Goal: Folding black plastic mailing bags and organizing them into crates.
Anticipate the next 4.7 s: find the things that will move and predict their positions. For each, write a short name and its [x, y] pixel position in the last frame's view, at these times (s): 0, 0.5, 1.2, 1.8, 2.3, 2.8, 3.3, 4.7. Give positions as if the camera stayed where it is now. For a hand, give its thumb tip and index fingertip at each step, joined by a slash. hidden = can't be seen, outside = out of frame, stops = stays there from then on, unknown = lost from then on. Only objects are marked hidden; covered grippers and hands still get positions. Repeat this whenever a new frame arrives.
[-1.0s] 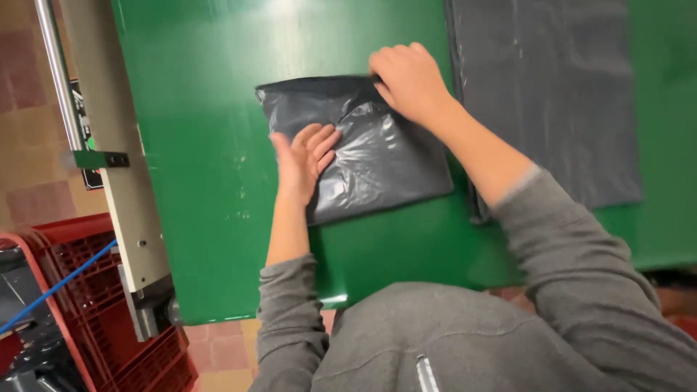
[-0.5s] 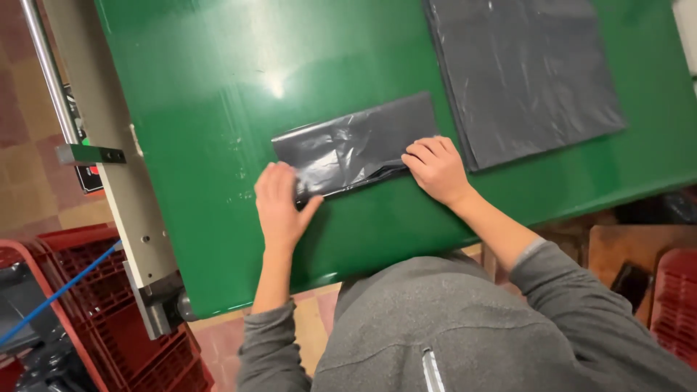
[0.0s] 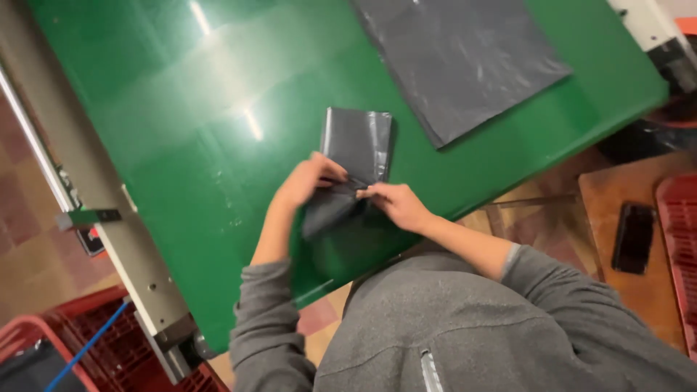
black plastic mailing bag: [351, 169] [335, 155] [335, 104] [335, 104] [335, 104] [335, 104] [335, 104] [331, 124]
black plastic mailing bag: [457, 54] [457, 54] outside [436, 25] [429, 23] [450, 23] [470, 24] [403, 86]
left hand: [328, 165]/[340, 176] [310, 147]/[291, 161] [412, 79]/[406, 77] [347, 35]/[352, 42] [378, 32]/[357, 10] [355, 60]/[371, 62] [429, 97]/[429, 87] [378, 95]/[359, 96]
right hand: [373, 195]/[364, 191] [367, 165]/[367, 163] [476, 61]/[473, 37] outside outside [497, 37]/[491, 29] [511, 57]/[500, 46] [417, 98]/[431, 70]

